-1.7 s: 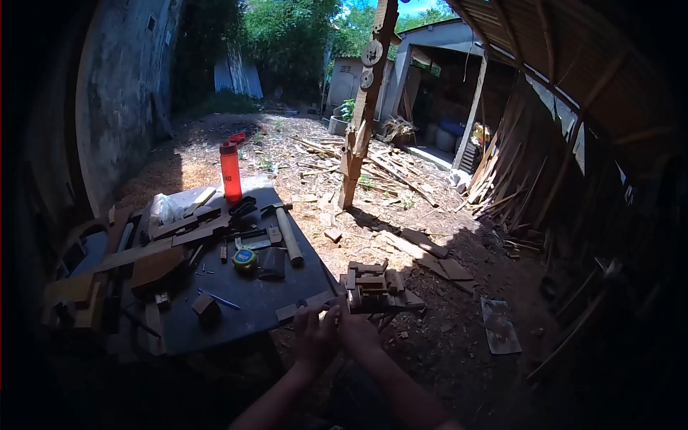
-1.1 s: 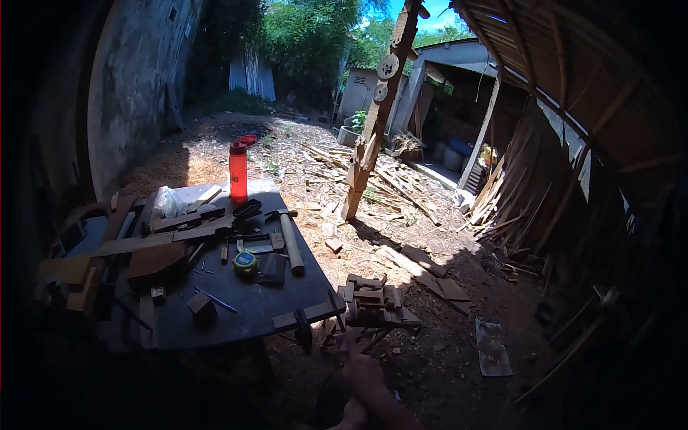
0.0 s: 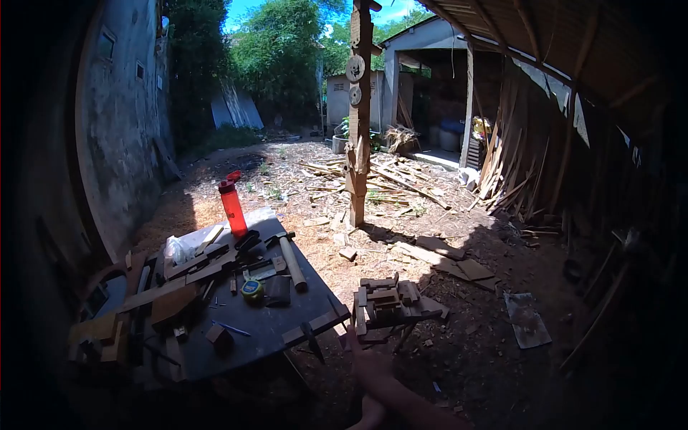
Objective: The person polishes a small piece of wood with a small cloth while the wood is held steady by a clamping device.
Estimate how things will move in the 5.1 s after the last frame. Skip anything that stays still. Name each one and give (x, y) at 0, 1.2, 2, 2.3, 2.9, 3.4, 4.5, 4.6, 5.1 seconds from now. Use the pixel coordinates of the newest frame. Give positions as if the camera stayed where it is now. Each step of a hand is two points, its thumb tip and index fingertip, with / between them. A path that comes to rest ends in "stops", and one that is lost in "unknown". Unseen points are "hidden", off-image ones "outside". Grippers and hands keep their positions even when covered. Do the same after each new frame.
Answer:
thin saw blade wrapped in a pink cloth: (349, 333) (340, 318) (337, 315) (346, 329) (343, 326) (352, 337) (359, 353) (358, 357) (363, 364)
left hand: (394, 390)/(388, 376) (371, 373)/(379, 373) (369, 364)/(373, 369) (375, 379)/(381, 384) (373, 380)/(380, 386) (392, 387)/(398, 391) (391, 397)/(398, 398) (384, 399)/(392, 400) (388, 414)/(400, 424)
right hand: (354, 361)/(352, 327) (347, 349)/(346, 314) (344, 338)/(341, 304) (352, 353)/(350, 319) (352, 356)/(349, 319) (362, 361)/(354, 325) (369, 374)/(367, 342) (369, 380)/(369, 349) (380, 393)/(377, 366)

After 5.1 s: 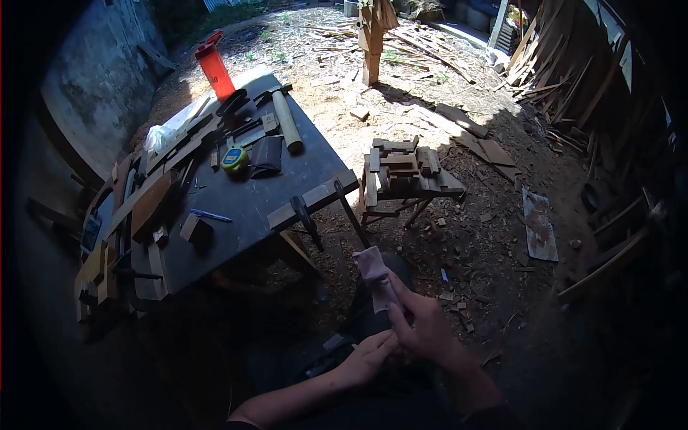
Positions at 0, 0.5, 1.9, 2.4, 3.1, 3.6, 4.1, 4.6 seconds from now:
thin saw blade wrapped in a pink cloth: (372, 263) (500, 217) (414, 281) (416, 279) (446, 279) (439, 277) (355, 218) (333, 187)
left hand: (397, 335)/(409, 346) (307, 183)/(304, 179) (296, 162)/(307, 167) (296, 160)/(306, 164) (299, 166)/(308, 170) (305, 174)/(315, 182) (294, 166)/(305, 176) (316, 168)/(318, 176)
right hand: (391, 308)/(391, 268) (489, 228)/(487, 218) (418, 296)/(418, 294) (420, 295)/(418, 291) (448, 288)/(441, 295) (437, 294)/(439, 289) (379, 256)/(367, 216) (358, 228)/(346, 189)

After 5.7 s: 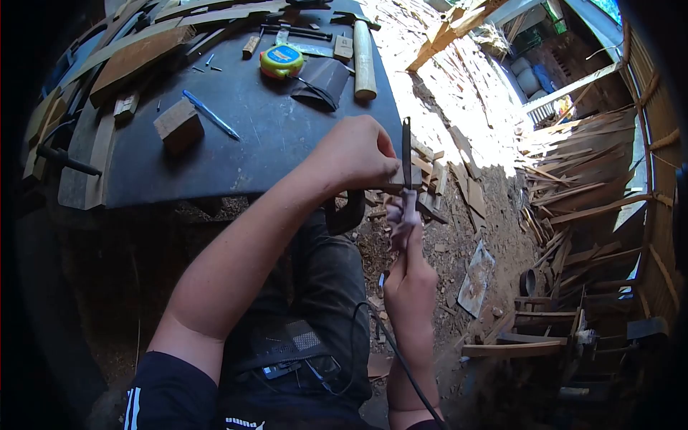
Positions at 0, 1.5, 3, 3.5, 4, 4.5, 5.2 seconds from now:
thin saw blade wrapped in a pink cloth: (407, 207) (402, 218) (408, 189) (400, 217) (413, 231) (409, 186) (409, 197)
left hand: (391, 166)/(382, 164) (393, 165)/(384, 161) (393, 164)/(382, 160) (393, 164)/(385, 159) (392, 163)/(383, 157) (395, 166)/(386, 158) (398, 154)/(385, 149)
right hand: (403, 255)/(419, 218) (389, 248)/(413, 223) (411, 243)/(423, 200) (380, 256)/(411, 227) (411, 278)/(428, 236) (417, 250)/(422, 206) (411, 254)/(424, 210)

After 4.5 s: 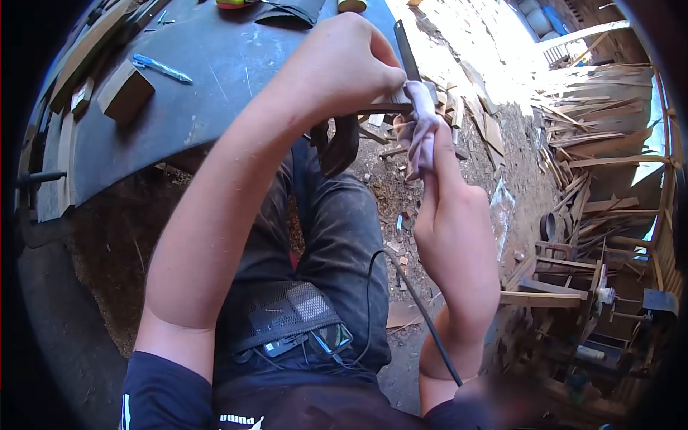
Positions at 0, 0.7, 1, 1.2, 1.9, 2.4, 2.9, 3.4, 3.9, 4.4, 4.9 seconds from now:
thin saw blade wrapped in a pink cloth: (421, 105) (423, 121) (438, 168) (417, 97) (415, 91) (426, 154) (433, 174) (419, 105) (425, 126) (427, 149) (424, 111)
left hand: (400, 80)/(386, 73) (401, 65)/(383, 62) (404, 53)/(385, 50) (400, 50)/(381, 46) (397, 39)/(380, 55) (392, 35)/(376, 52) (397, 46)/(377, 57) (402, 46)/(380, 60) (397, 42)/(376, 62) stops
right hand: (438, 191)/(442, 132) (432, 197)/(444, 137) (437, 238)/(455, 175) (427, 181)/(442, 120) (423, 169)/(440, 107) (426, 222)/(438, 166) (430, 223)/(441, 168) (428, 179)/(442, 124) (432, 199)/(439, 145) (427, 207)/(435, 150) (429, 174)/(435, 120)

